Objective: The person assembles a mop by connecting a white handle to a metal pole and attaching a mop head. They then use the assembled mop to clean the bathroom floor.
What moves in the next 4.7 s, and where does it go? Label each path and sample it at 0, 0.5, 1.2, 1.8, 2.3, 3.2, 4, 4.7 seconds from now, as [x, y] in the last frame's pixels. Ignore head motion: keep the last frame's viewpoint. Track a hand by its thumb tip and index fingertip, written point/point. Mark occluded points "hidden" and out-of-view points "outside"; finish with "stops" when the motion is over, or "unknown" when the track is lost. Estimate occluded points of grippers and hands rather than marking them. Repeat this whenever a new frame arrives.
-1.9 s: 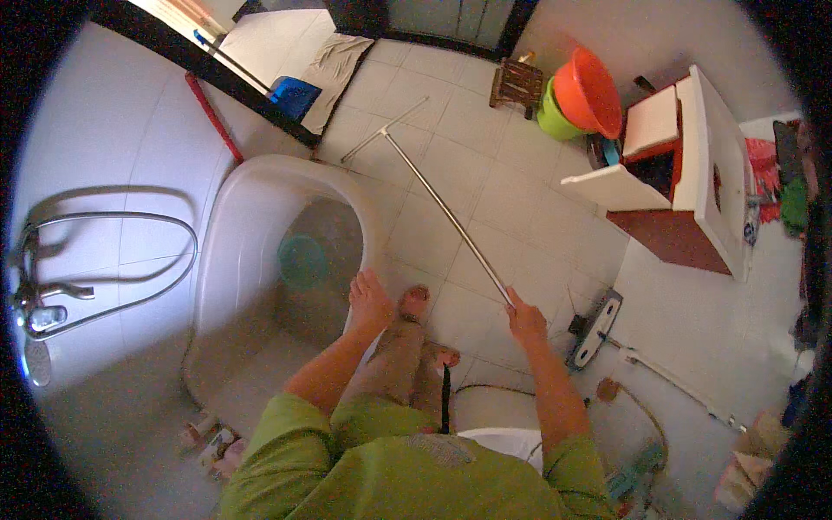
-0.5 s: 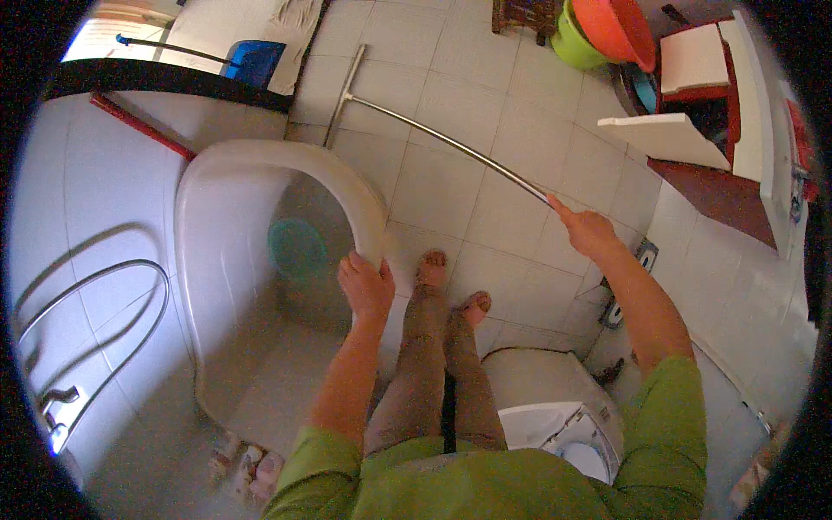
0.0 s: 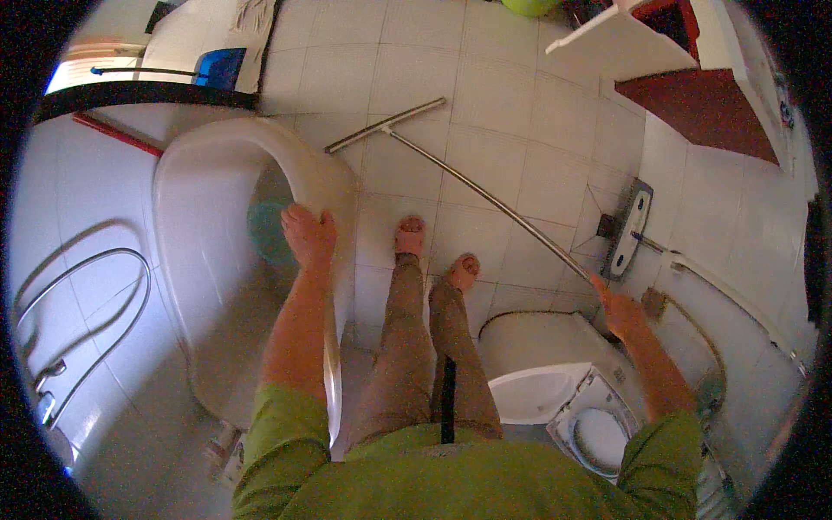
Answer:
floor squeegee with metal pole and white grip: [494, 201] [460, 160] [389, 62] [535, 189] [610, 278] [360, 25] outside [481, 148]
left hand: [323, 212]/[301, 209] [324, 215]/[301, 212] [330, 219]/[307, 214] [326, 216]/[304, 211] [321, 212]/[299, 211] [351, 229]/[327, 223] [364, 244]/[333, 227] [347, 237]/[320, 225]
right hand: [612, 307]/[594, 275] [569, 251]/[555, 225] [498, 78]/[466, 66] [661, 303]/[644, 267] [674, 413]/[676, 377] [443, 68]/[432, 58] outside [553, 297]/[555, 262]

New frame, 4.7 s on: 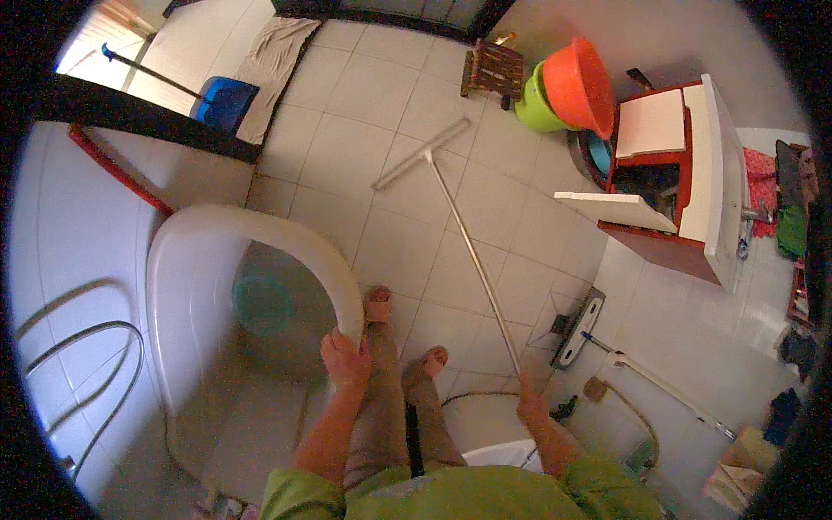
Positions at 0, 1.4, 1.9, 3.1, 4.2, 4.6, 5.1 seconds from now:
floor squeegee with metal pole and white grip: [478, 265] [416, 148] [441, 231] [535, 277] [572, 321] [580, 318] [574, 327]
left hand: [361, 341]/[337, 329] [365, 343]/[343, 330] [358, 335]/[335, 325] [350, 333]/[322, 325] [336, 321]/[309, 316] [335, 318]/[304, 304] [386, 394]/[374, 370]
right hand: [519, 395]/[524, 370] [413, 207]/[425, 198] [466, 346]/[470, 323] [559, 380]/[562, 362] [576, 416]/[580, 402] [568, 398]/[574, 385] [559, 396]/[566, 384]

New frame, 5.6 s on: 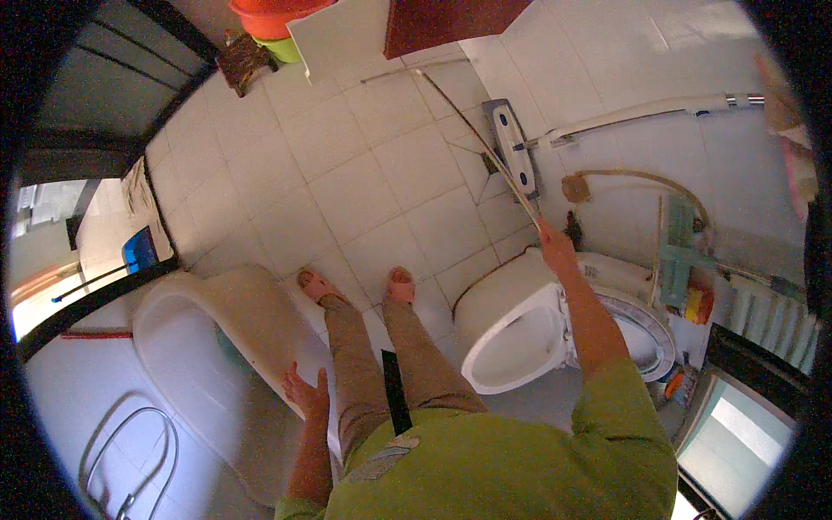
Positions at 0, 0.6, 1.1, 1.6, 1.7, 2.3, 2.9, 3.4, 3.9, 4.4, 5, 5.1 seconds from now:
floor squeegee with metal pole and white grip: [487, 149] [521, 202] [387, 186] [246, 182] [259, 176] [498, 158] [524, 171] [366, 271] [328, 291] [419, 268] [526, 219] [506, 224]
left hand: [321, 371]/[292, 362] [335, 377]/[307, 368] [326, 402]/[299, 400] [331, 420]/[309, 423] [333, 421]/[310, 424] [328, 388]/[302, 386] [322, 399]/[297, 397] [333, 399]/[309, 386] [379, 296]/[361, 269] [467, 278]/[465, 266] [575, 241]/[577, 231] [559, 244]/[560, 234]
right hand: [543, 234]/[539, 217] [575, 280]/[570, 261] [507, 243]/[488, 225] [302, 176]/[289, 173] [330, 167]/[314, 163] [620, 207]/[594, 182] [638, 226]/[616, 202] [464, 275]/[441, 264] [409, 291]/[379, 278] [535, 286]/[512, 271] [649, 290]/[626, 263] [634, 292]/[610, 267]

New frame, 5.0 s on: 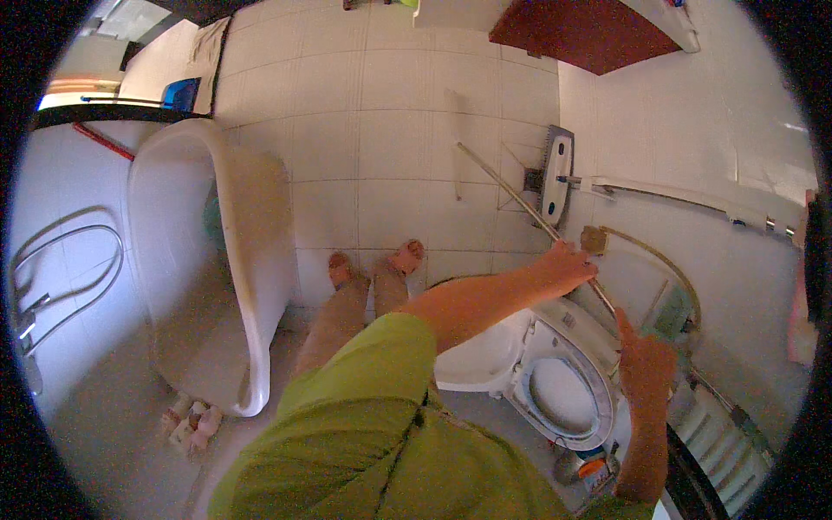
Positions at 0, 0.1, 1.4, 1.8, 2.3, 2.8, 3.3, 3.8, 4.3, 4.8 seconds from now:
floor squeegee with metal pole and white grip: [546, 227] [527, 221] [362, 111] [484, 192] [541, 214] [330, 96] [246, 65] [364, 92] [521, 199] [491, 127]
left hand: [578, 276]/[583, 269] [562, 270]/[567, 263] [372, 124]/[375, 115] [518, 247]/[521, 245] [557, 286]/[562, 283] [363, 132]/[363, 117] [293, 79]/[288, 85] [408, 173]/[403, 172] [504, 289]/[502, 278] [464, 196]/[461, 190]
right hand: [629, 343]/[619, 306] [615, 338]/[604, 301] [440, 109]/[423, 103] [571, 317]/[567, 283] [581, 379]/[593, 344] [395, 180]/[394, 150] [261, 77]/[261, 76] [399, 162]/[406, 145] [507, 312]/[524, 283] [496, 205]/[503, 185]

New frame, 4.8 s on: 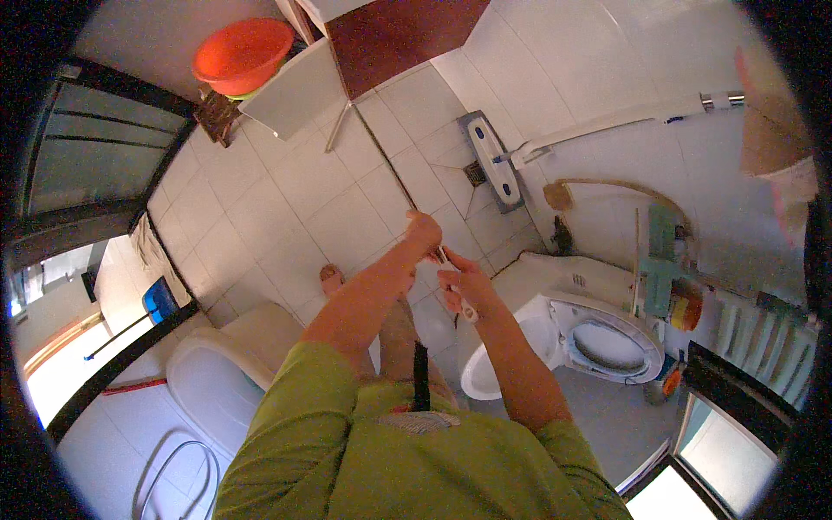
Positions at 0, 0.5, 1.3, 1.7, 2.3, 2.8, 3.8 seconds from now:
floor squeegee with metal pole and white grip: [406, 195] [484, 261] [475, 278] [534, 284] [571, 248] [433, 227] [366, 325]
left hand: [428, 253]/[422, 250] [492, 323]/[489, 318] [498, 341]/[497, 328] [565, 314]/[557, 326] [561, 262]/[606, 223] [456, 219]/[458, 187] [356, 313]/[351, 310]
right hand: [443, 280]/[442, 253] [502, 373]/[506, 341] [526, 373]/[525, 341] [579, 351]/[568, 338] [553, 216]/[564, 209] [409, 206]/[419, 213] [365, 303]/[364, 308]

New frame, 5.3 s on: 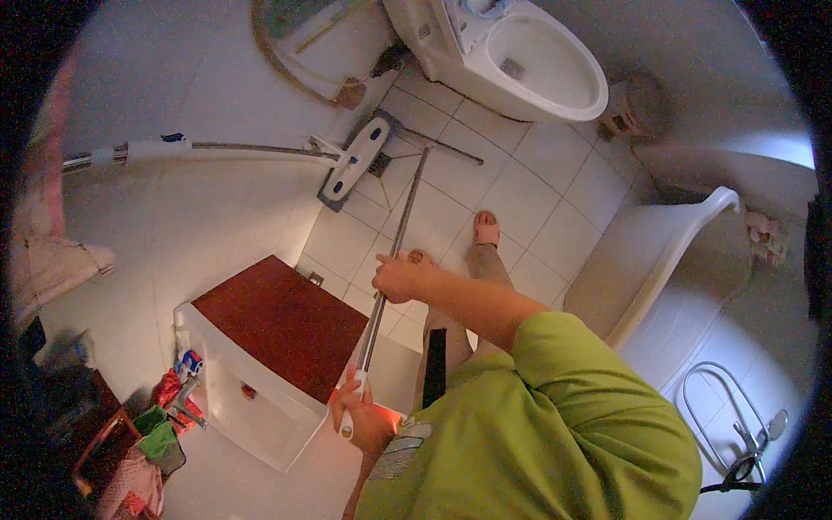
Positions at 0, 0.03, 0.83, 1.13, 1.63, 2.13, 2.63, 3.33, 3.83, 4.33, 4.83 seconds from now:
floor squeegee with metal pole and white grip: [394, 253] [392, 257] [342, 267] [312, 271] [319, 262] [325, 225] [316, 188] [298, 242] [362, 249] [371, 145] [346, 98]
left hand: [350, 388]/[353, 384] [347, 391]/[350, 388] [251, 362]/[261, 365] [215, 361]/[228, 369] [174, 324]/[201, 327] [180, 258]/[204, 294] [203, 194]/[201, 220] [274, 298]/[272, 301] [389, 254]/[357, 250] [387, 147]/[382, 149] [360, 99]/[354, 101]
right hand: [390, 292]/[390, 285] [388, 299]/[389, 291] [326, 284]/[334, 280] [293, 282]/[304, 279] [312, 259]/[322, 255] [318, 229]/[335, 233] [324, 194]/[333, 196] [357, 264]/[355, 246] [342, 250]/[343, 242] [344, 93]/[350, 95] [306, 32]/[315, 31]

